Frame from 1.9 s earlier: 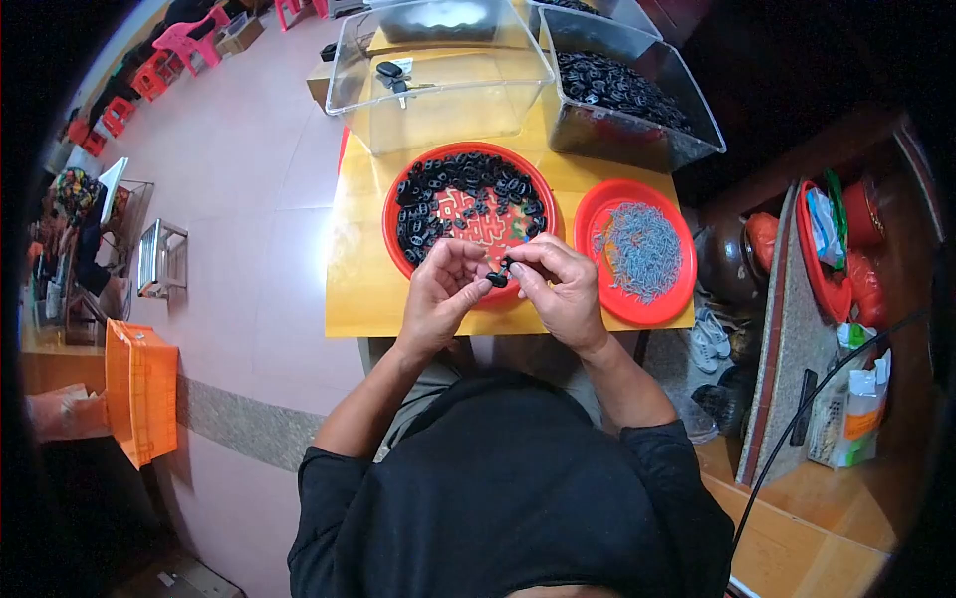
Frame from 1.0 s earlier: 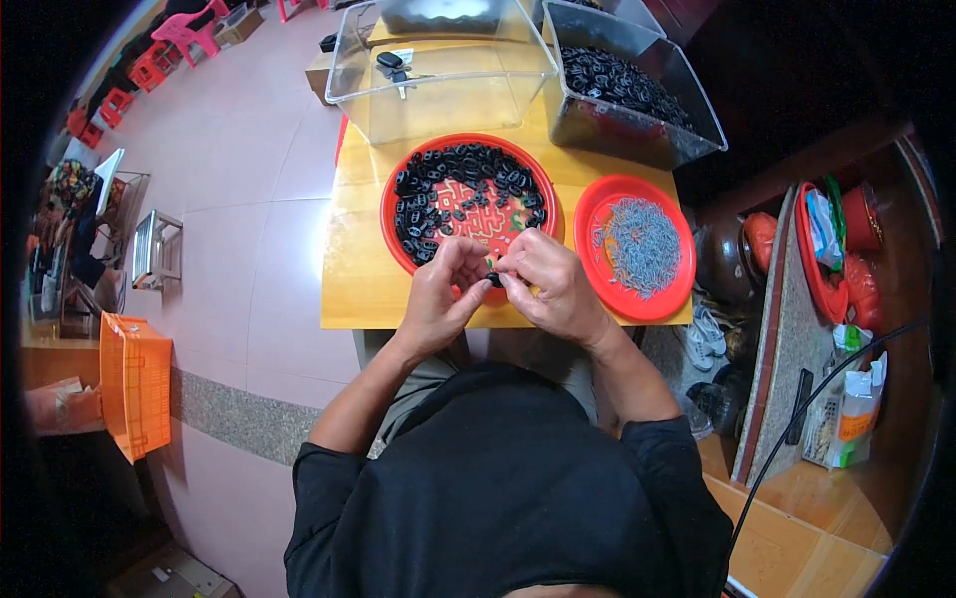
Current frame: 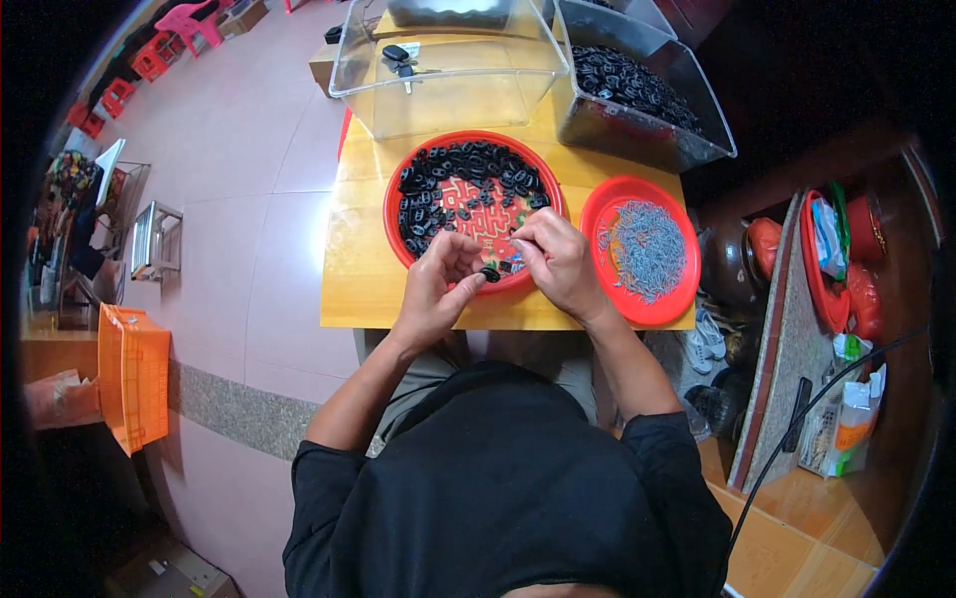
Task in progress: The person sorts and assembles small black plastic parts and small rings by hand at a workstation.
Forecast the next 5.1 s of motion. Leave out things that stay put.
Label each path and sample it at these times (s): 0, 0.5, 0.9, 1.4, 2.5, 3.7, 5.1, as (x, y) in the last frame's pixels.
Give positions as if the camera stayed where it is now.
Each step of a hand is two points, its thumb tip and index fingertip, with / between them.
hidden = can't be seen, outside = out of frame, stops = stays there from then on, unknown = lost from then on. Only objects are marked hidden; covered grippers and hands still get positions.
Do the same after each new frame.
black oval plastic shell: (490, 274) (500, 281) (501, 282) (502, 279) (505, 284) (508, 298) (514, 296)
left hand: (484, 278)/(476, 252) (494, 284)/(491, 253) (497, 286)/(490, 260) (496, 286)/(485, 261) (496, 291)/(476, 268) (502, 302)/(482, 277) (507, 300)/(480, 284)
right hand: (521, 243)/(524, 239) (515, 269)/(509, 257) (511, 274)/(506, 264) (504, 288)/(503, 260) (498, 303)/(497, 271) (513, 287)/(501, 283) (515, 310)/(513, 280)

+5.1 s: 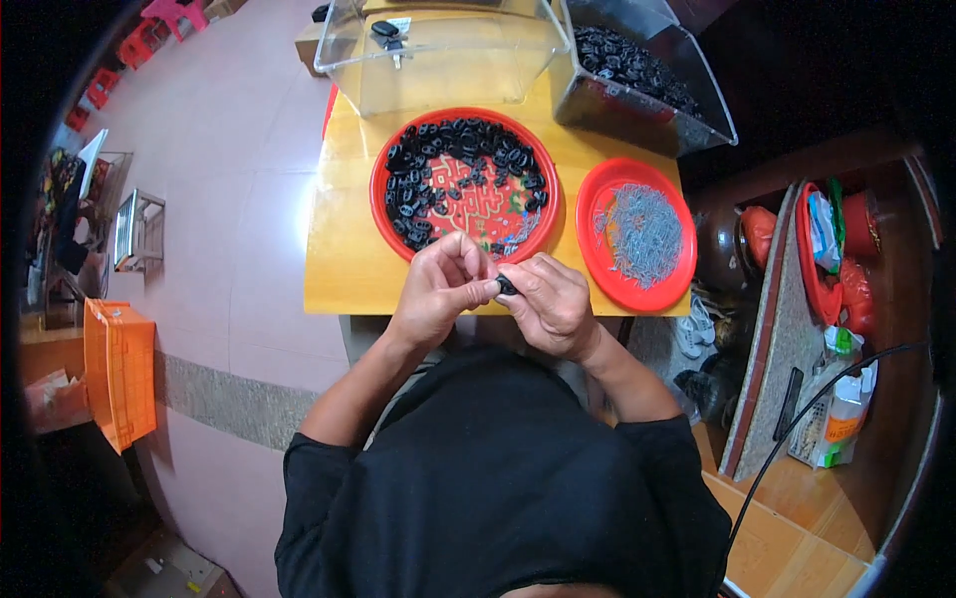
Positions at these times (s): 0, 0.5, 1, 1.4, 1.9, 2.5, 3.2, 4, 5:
black oval plastic shell: (506, 286) (578, 157) hidden hidden hidden hidden hidden hidden hidden
small black plastic insert: hidden hidden hidden hidden (497, 188) (551, 234) (509, 245) (509, 248) hidden
left hand: (500, 289)/(471, 273) (465, 266)/(452, 258) (427, 261)/(421, 261) (442, 270)/(436, 271) (465, 254)/(460, 249) (513, 220)/(508, 214) (499, 246)/(500, 245) (498, 247)/(499, 254) (490, 249)/(489, 238)
right hand: (507, 299)/(505, 269) (583, 163)/(584, 142) (546, 172)/(544, 166) (483, 187)/(488, 183) (507, 193)/(515, 190) (552, 241)/(557, 244) (516, 247)/(515, 252) (512, 252)/(514, 262) (551, 247)/(550, 247)

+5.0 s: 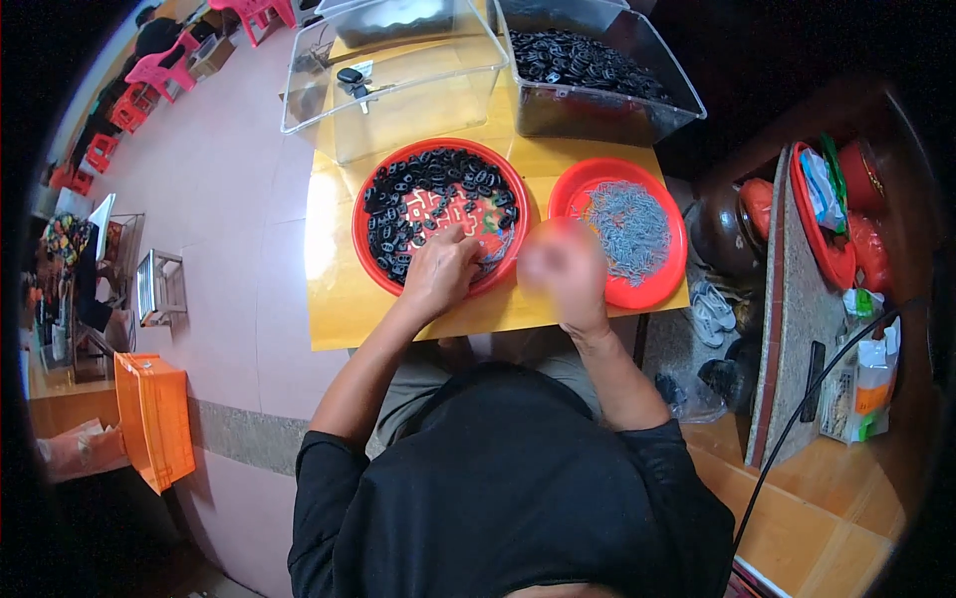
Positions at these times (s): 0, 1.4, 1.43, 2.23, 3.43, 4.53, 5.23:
small black plastic insert: hidden (526, 263) (526, 264) (517, 271) (522, 263) (486, 292) (487, 311)
black oval plastic shell: hidden hidden hidden hidden (480, 255) (472, 284) (475, 295)
left hand: (475, 267)/(473, 256) (440, 199)/(433, 196) (440, 199)/(433, 198) (467, 221)/(456, 213) (471, 260)/(478, 252) (460, 286)/(467, 296) (465, 298)/(466, 305)
right hand: (526, 256)/(526, 257) (532, 262)/(533, 262) (532, 263)/(533, 262) (524, 269)/(525, 268) (526, 263)/(528, 261) (508, 302)/(495, 290) (508, 328)/(496, 311)

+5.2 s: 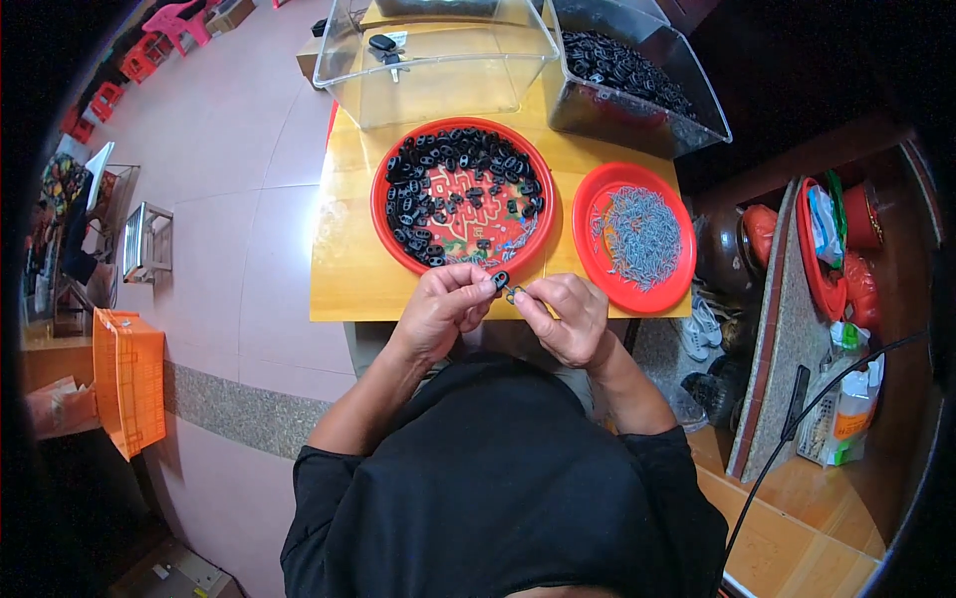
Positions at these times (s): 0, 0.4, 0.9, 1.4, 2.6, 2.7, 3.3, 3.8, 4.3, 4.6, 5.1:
small black plastic insert: (512, 296) (510, 298) (508, 301) (510, 305) (521, 281) (520, 281) (527, 282) (521, 293) (519, 298) (520, 303) hidden
black oval plastic shell: (499, 280) (504, 286) (503, 289) (501, 286) (499, 281) (500, 282) (499, 283) (499, 287) (503, 294) (504, 297) (506, 302)
left hand: (489, 281)/(488, 288) (494, 288)/(492, 293) (491, 284)/(489, 298) (487, 281)/(488, 295) (490, 286)/(497, 293) (490, 288)/(498, 294) (489, 287)/(493, 295) (487, 288)/(496, 300) (489, 294)/(494, 305) (493, 297)/(494, 309) (499, 307)/(493, 313)
right hand: (530, 316)/(524, 297) (529, 318)/(522, 300) (525, 321)/(519, 305) (526, 323)/(523, 308) (528, 286)/(527, 289) (527, 286)/(526, 290) (533, 288)/(536, 282) (529, 294)/(528, 282) (525, 312)/(514, 304) (527, 318)/(515, 308) (523, 323)/(510, 313)

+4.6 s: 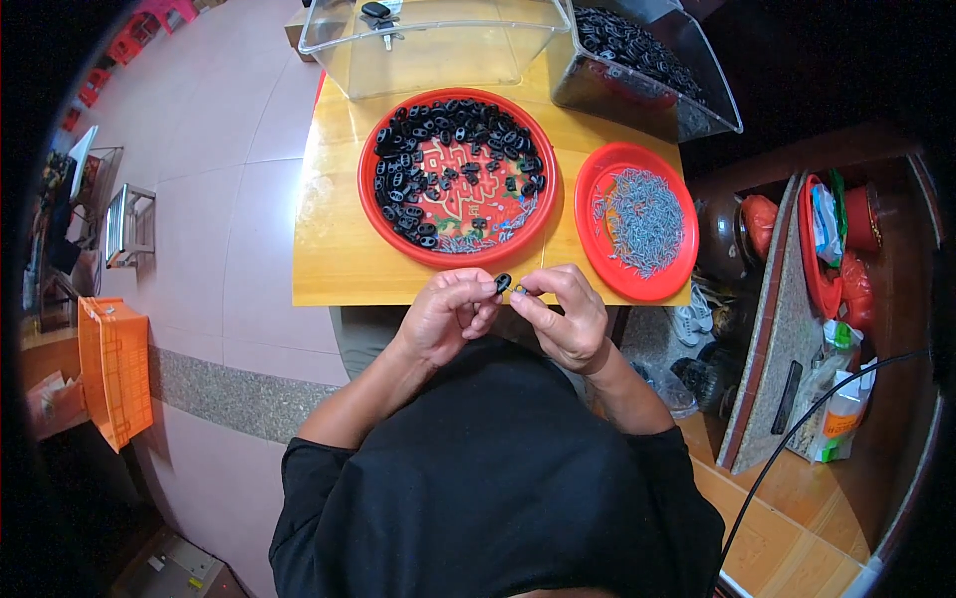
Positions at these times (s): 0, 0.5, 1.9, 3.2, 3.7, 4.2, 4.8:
black oval plastic shell: (502, 283) (504, 288) (503, 307) (594, 163) hidden hidden hidden
small black plastic insert: (480, 223) (480, 223) (480, 223) (480, 223) (480, 223) (511, 221) (552, 220)
left hand: (490, 282)/(491, 294) (497, 293)/(490, 299) (495, 310)/(488, 314) (481, 294)/(475, 304) (456, 294)/(454, 305) (457, 279)/(451, 284) (480, 222)/(465, 218)
right hand: (527, 305)/(515, 296) (522, 311)/(510, 301) (512, 317)/(508, 300) (592, 172)/(585, 148) (564, 103)/(565, 92) (477, 219)/(485, 211) (550, 226)/(551, 220)

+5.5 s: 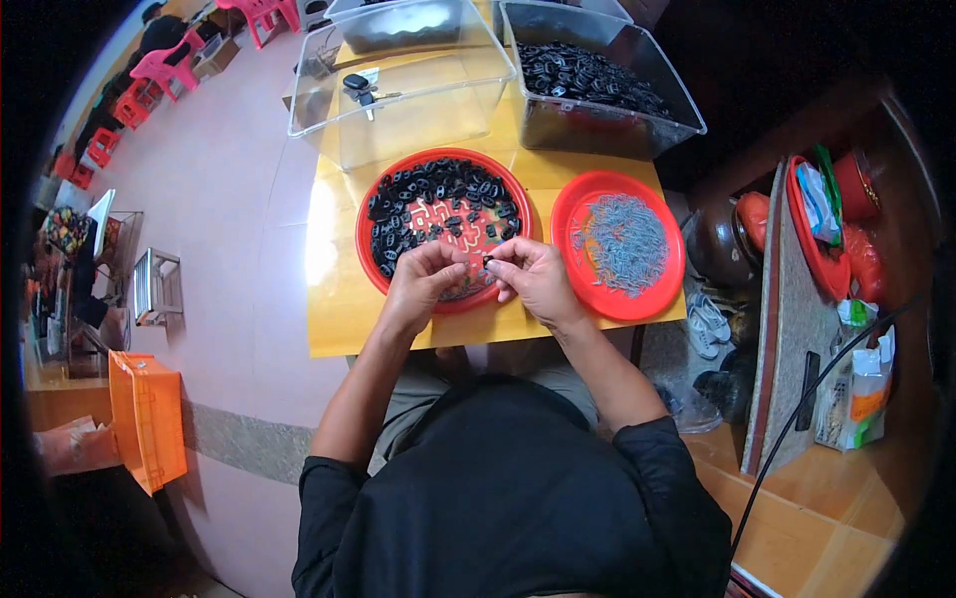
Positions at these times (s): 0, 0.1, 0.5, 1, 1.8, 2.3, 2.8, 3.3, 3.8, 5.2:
small black plastic insert: (487, 260) (480, 262) (471, 269) (472, 270) (487, 267) (481, 266) (512, 265) (511, 264) (494, 263) hidden
black oval plastic shell: hidden hidden hidden hidden hidden hidden hidden (459, 229) (460, 260) (462, 287)
left hand: (465, 263)/(463, 262) (465, 264)/(465, 267) (463, 267)/(465, 276) (461, 273)/(455, 275) (469, 256)/(473, 278) (469, 266)/(470, 277) (433, 199)/(422, 196) (452, 230)/(457, 225) (452, 264)/(453, 253) (453, 289)/(449, 272)
right hand: (491, 262)/(488, 260) (484, 263)/(482, 264) (477, 269)/(479, 274) (473, 274)/(477, 280) (495, 271)/(494, 262) (483, 267)/(482, 271) (512, 271)/(509, 274) (512, 267)/(508, 271) (499, 264)/(493, 267) (472, 273)/(481, 273)

